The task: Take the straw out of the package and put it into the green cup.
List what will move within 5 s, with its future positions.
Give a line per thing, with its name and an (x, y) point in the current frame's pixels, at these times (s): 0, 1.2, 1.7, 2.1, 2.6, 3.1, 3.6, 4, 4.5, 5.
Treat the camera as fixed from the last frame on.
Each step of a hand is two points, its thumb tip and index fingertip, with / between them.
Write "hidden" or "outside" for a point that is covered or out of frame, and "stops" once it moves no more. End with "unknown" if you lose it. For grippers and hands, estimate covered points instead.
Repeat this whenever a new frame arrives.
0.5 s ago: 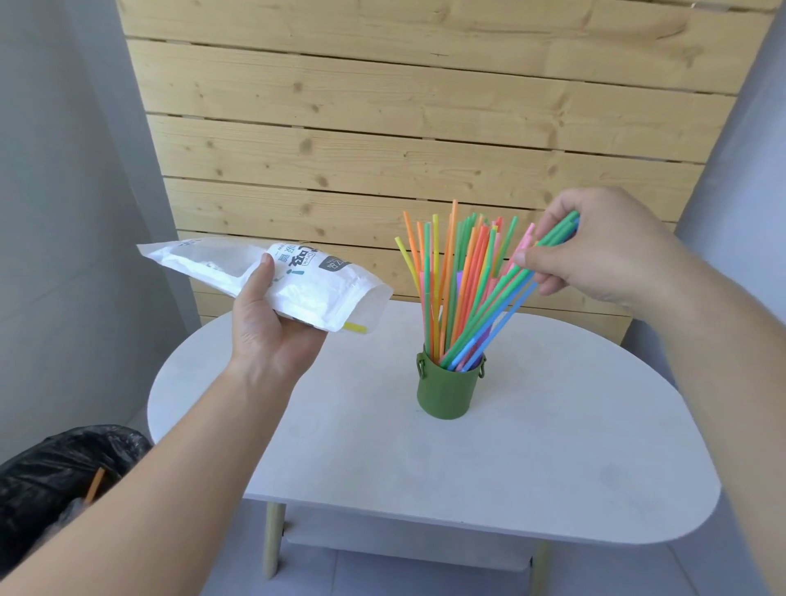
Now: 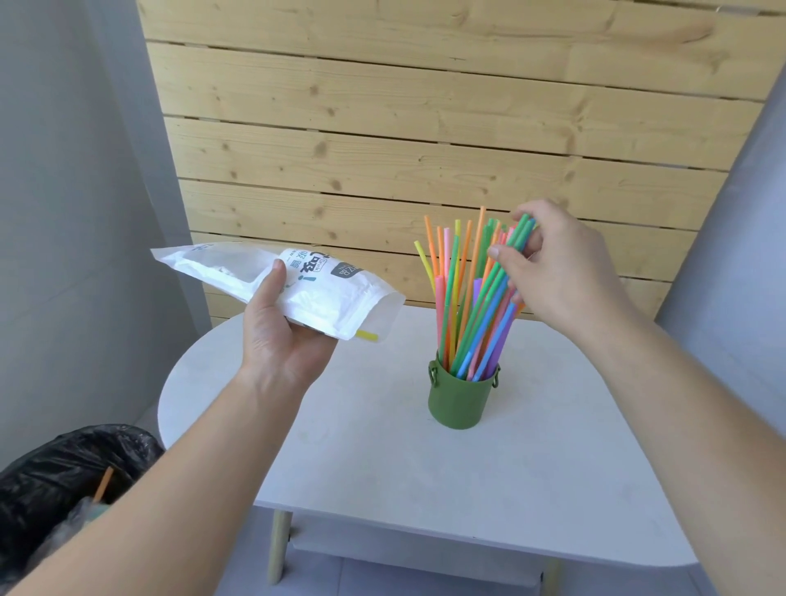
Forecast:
white plastic straw package: (285, 284) (296, 279) (306, 284) (280, 173) (356, 182) (281, 186) (303, 283) (299, 291) (298, 307) (315, 306)
yellow straw: (366, 335) (368, 329) (377, 335) (388, 340) (403, 347) (419, 355) (376, 317) (414, 297) (601, 255) (516, 304)
bunch of green and blue straws: (491, 299) (458, 299) stops
left hand: (292, 258)/(314, 256) (295, 251)/(320, 248) (309, 257)/(335, 255) (367, 211)/(356, 196) (422, 258)/(386, 212) (349, 220)/(336, 207) (294, 256)/(332, 260) (279, 271)/(321, 264) (290, 281)/(321, 283) (308, 281)/(339, 285)
right hand: (488, 246)/(504, 221) (438, 297)/(431, 314) (406, 322)/(384, 334) (454, 290)/(400, 318) (441, 323)/(390, 319) (438, 317)/(403, 339) (417, 315)/(414, 318) (486, 268)/(483, 281) (699, 179)/(684, 220) (520, 252)/(538, 279)

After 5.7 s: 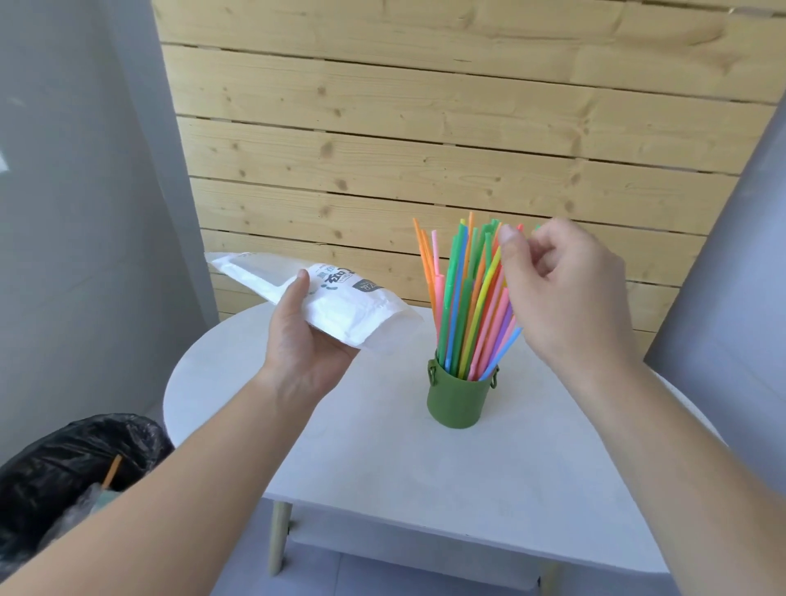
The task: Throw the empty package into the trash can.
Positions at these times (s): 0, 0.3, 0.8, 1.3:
white plastic straw package: (317, 296) (245, 283) (32, 461) (52, 510)
left hand: (312, 270)/(344, 275) (241, 263)/(283, 263) (31, 445)/(61, 444) (27, 479)/(60, 493)
right hand: (506, 227)/(524, 270) (343, 286)/(325, 322) (76, 419)/(91, 442) (67, 451)/(99, 452)

